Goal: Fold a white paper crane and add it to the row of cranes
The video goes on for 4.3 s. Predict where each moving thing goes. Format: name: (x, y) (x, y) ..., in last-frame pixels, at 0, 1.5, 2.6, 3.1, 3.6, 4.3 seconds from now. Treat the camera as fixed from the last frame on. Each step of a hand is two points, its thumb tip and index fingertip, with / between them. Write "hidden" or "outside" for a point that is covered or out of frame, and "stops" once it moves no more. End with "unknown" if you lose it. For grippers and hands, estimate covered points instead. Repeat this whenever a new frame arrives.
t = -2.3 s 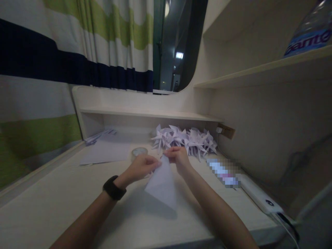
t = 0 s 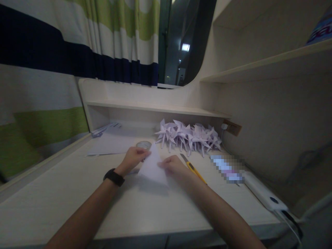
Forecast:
folded white paper triangle: (154, 168) (146, 165) (144, 160) (151, 157) (156, 186) (155, 197)
left hand: (151, 152)/(149, 157) (144, 150)/(141, 155) (141, 148)/(139, 151) (145, 146)/(144, 149) (151, 155)/(151, 158) (156, 186)/(151, 191)
right hand: (158, 165)/(162, 169) (156, 179)/(159, 181) (160, 176)/(164, 176) (167, 155)/(167, 158) (162, 176)/(162, 176) (160, 186)/(158, 185)

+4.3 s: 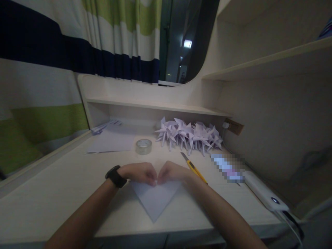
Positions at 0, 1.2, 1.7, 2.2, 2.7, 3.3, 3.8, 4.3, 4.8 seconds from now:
folded white paper triangle: (155, 196) (150, 190) (155, 195) (157, 194) (168, 188) (169, 184) (157, 188) (155, 184) (151, 179)
left hand: (156, 185)/(151, 189) (150, 179)/(146, 182) (154, 183)/(152, 185) (156, 182)/(150, 184) (149, 178)/(148, 179) (151, 162)/(150, 166) (157, 174)/(154, 177) (156, 170)/(152, 174) (150, 167)/(146, 170)
right hand: (160, 184)/(158, 183) (166, 168)/(163, 167) (159, 181)/(160, 183) (159, 182)/(160, 183) (168, 177)/(170, 177) (169, 174)/(171, 174) (162, 175)/(162, 178) (166, 172)/(166, 174) (176, 162)/(175, 163)

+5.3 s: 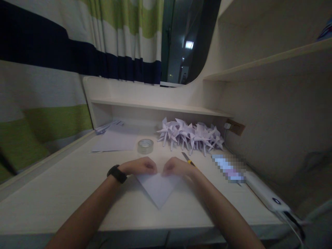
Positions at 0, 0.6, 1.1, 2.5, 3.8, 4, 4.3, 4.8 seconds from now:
folded white paper triangle: (159, 187) (174, 171) (155, 160) (155, 154) (161, 153) (164, 161) (167, 165) (169, 167)
yellow utility knife: (191, 163) (191, 163) (191, 163) (191, 163) (191, 163) (191, 163) (195, 171) (200, 178)
left hand: (157, 174)/(153, 176) (149, 160)/(146, 166) (154, 150)/(153, 154) (153, 151)/(159, 151) (156, 153)/(155, 155) (159, 158)/(157, 160) (162, 163)/(160, 163) (163, 165)/(161, 165)
right hand: (163, 176)/(165, 177) (178, 163)/(181, 165) (165, 160)/(167, 163) (159, 165)/(160, 154) (166, 158)/(166, 150) (180, 158)/(181, 152) (189, 165)/(192, 166) (191, 173)/(191, 173)

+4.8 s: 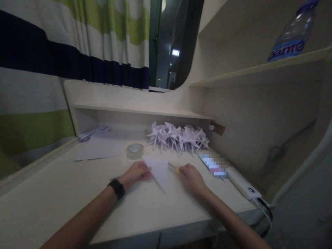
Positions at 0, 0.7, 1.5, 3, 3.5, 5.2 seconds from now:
folded white paper triangle: (159, 169) (165, 183) (168, 189) hidden (168, 190) hidden
yellow utility knife: (186, 175) (183, 177) (189, 190) (190, 194) (190, 195) (202, 194)
left hand: (153, 168)/(151, 169) (165, 178)/(168, 172) (165, 186)/(165, 173) unknown
right hand: (181, 174)/(180, 174) (176, 181)/(174, 180) (183, 194)/(182, 195) (181, 194)/(179, 196) (184, 201)/(181, 201) (195, 197)/(191, 195)

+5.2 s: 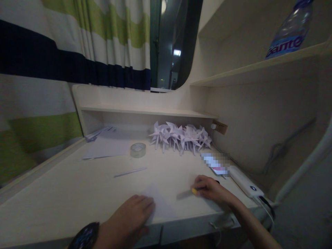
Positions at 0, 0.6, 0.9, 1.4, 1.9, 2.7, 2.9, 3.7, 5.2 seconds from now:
folded white paper triangle: hidden (160, 209) (159, 198) (156, 192) (158, 192) (160, 193) (162, 190) (164, 195) (165, 193)
yellow utility knife: (200, 190) (200, 189) (200, 189) (199, 189) (199, 188) (199, 188) (195, 186) (192, 191) (187, 189)
right hand: (195, 194)/(192, 193) (195, 194)/(191, 191) (195, 194)/(192, 192) (195, 193)/(190, 191) (193, 191)/(190, 190) (192, 188)/(189, 188) (188, 185)/(185, 185) (183, 193)/(183, 194) (179, 190)/(178, 192)

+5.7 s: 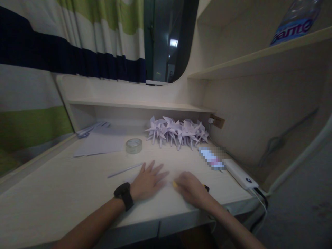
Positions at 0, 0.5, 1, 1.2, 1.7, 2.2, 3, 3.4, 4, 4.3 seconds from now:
folded white paper triangle: (163, 188) (163, 192) (163, 191) (161, 185) hidden hidden (154, 180) (146, 176) (144, 173) (145, 173)
yellow utility knife: (186, 186) (185, 187) (186, 190) (186, 189) (185, 188) (182, 185) (189, 179) (190, 173) (195, 174) (195, 174)
left hand: (165, 183)/(170, 173) (166, 185)/(169, 173) (165, 185)/(168, 171) (158, 182)/(162, 171) unknown
right hand: (178, 187)/(176, 187) (175, 189)/(170, 185) (179, 195)/(167, 190) (180, 194)/(168, 191) (177, 190)/(173, 189) (175, 188)/(171, 188) (185, 183)/(183, 184) (186, 174)/(184, 175) (154, 160)/(153, 156) (155, 160)/(152, 158)

